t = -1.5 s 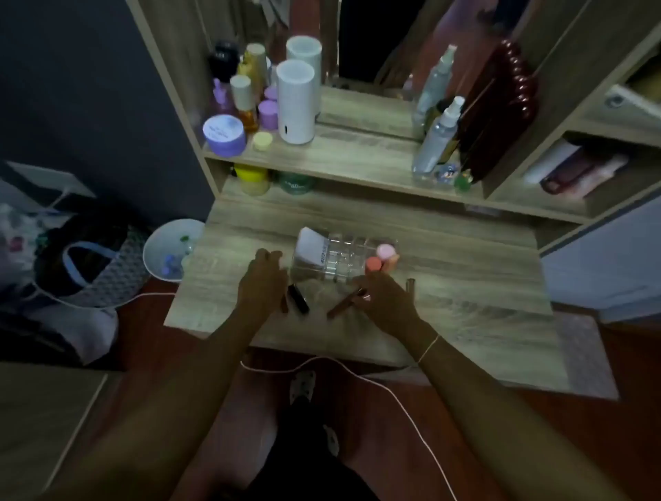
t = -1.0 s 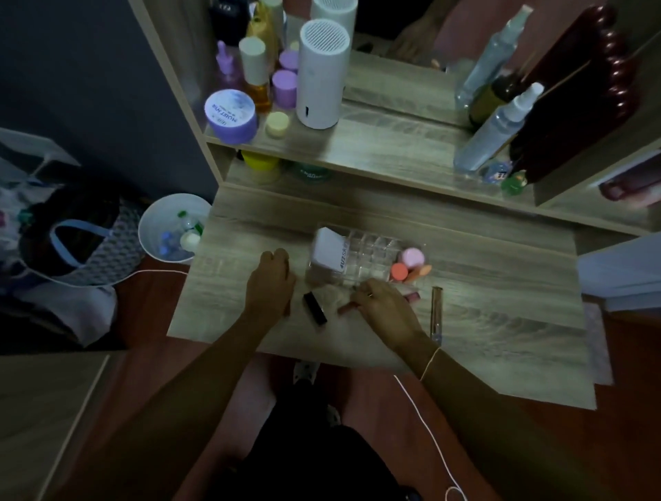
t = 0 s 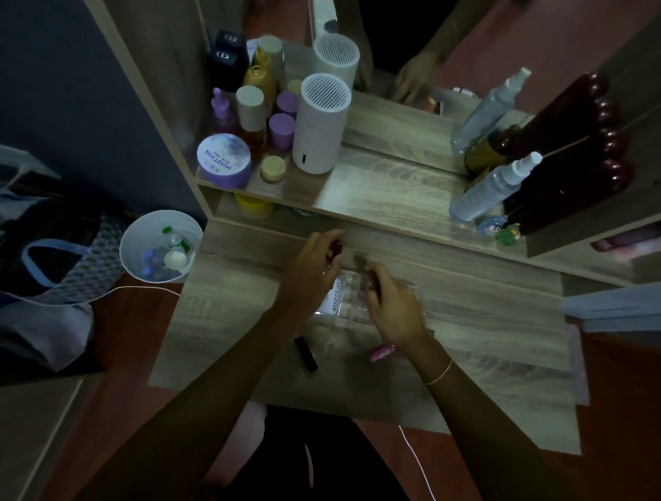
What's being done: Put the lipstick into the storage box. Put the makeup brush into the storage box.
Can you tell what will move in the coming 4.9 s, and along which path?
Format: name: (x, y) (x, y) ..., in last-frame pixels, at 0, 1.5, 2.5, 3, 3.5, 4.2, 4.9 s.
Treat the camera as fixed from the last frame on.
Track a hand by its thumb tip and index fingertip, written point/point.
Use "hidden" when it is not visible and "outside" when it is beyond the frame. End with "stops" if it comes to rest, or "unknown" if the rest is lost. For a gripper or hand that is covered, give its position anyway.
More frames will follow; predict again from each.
brown lipstick tube: (333, 251) (352, 278) stops
pink lip gloss tube: (382, 352) (382, 352) (382, 352) (382, 352) (382, 352) (411, 343) (367, 304)
metallic makeup brush: (432, 365) (432, 365) (432, 365) (432, 365) (432, 365) (434, 353) (449, 307)
left hand: (340, 257)/(342, 233) (360, 282)/(359, 266) (353, 287)/(354, 269) (351, 291)/(346, 274) (377, 330)/(379, 311) (400, 353)/(407, 333) (368, 307)/(366, 298)
right hand: (370, 287)/(368, 267) (371, 292)/(372, 285) (369, 287)/(366, 281) (369, 286)/(368, 278) (425, 305)/(430, 289) (416, 365)/(433, 361) (440, 308)/(445, 306)

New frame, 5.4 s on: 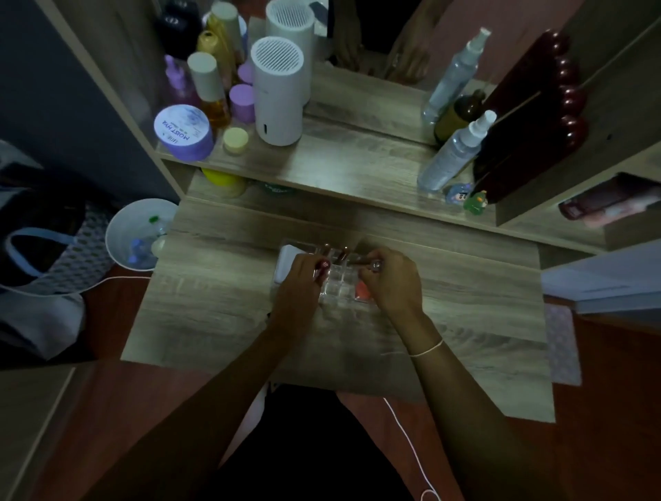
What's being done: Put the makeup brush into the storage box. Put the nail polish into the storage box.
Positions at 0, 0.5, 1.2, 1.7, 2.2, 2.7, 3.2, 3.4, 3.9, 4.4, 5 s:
black nail polish: (283, 327) (283, 327) (283, 327) (283, 327) (270, 328) (288, 328) (333, 277) (337, 274) stops
left hand: (322, 272)/(322, 263) (318, 268)/(318, 261) (324, 274)/(319, 265) (294, 293)/(284, 274) (245, 327)/(243, 304) (258, 333)/(258, 300) (294, 336)/(301, 297) (293, 340)/(301, 300) (299, 338)/(303, 302) (302, 340)/(304, 304) (318, 314)/(318, 274)
right hand: (362, 269)/(365, 258) (354, 263)/(359, 252) (358, 261)/(363, 245) (361, 274)/(374, 254) (276, 331)/(287, 318) (290, 328)/(301, 297) (331, 281)/(346, 276) (332, 280)/(344, 277) (330, 272)/(343, 277) (328, 277)/(342, 278) (369, 267)/(381, 244)

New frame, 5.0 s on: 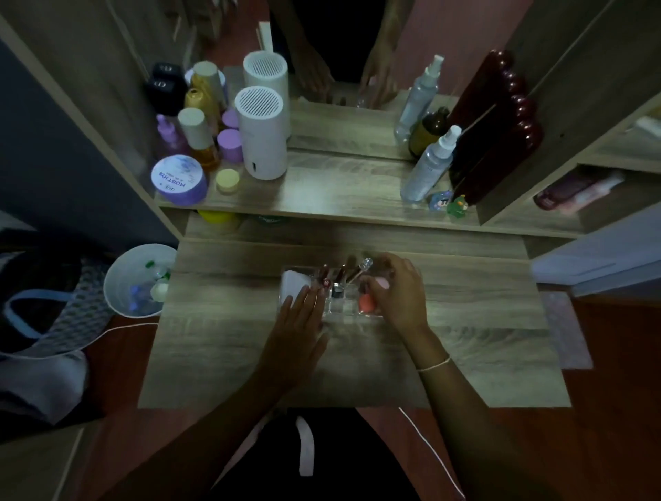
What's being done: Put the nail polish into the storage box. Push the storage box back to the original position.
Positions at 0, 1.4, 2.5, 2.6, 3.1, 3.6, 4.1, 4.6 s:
clear acrylic storage box: (336, 294) (336, 294) (337, 291) (337, 291) (363, 289) (415, 287) (452, 280) (461, 273)
left hand: (327, 333)/(321, 294) (326, 323)/(314, 285) (304, 330)/(275, 307) (304, 331)/(275, 307) (323, 333)/(304, 298) (374, 328)/(362, 290) (417, 326)/(405, 288) (429, 318)/(417, 280)
right hand: (369, 280)/(376, 257) (356, 277)/(357, 260) (363, 341)/(388, 315) (363, 340)/(387, 316) (389, 333)/(415, 312) (441, 325)/(466, 309) (482, 314)/(503, 298) (493, 306)/(514, 290)

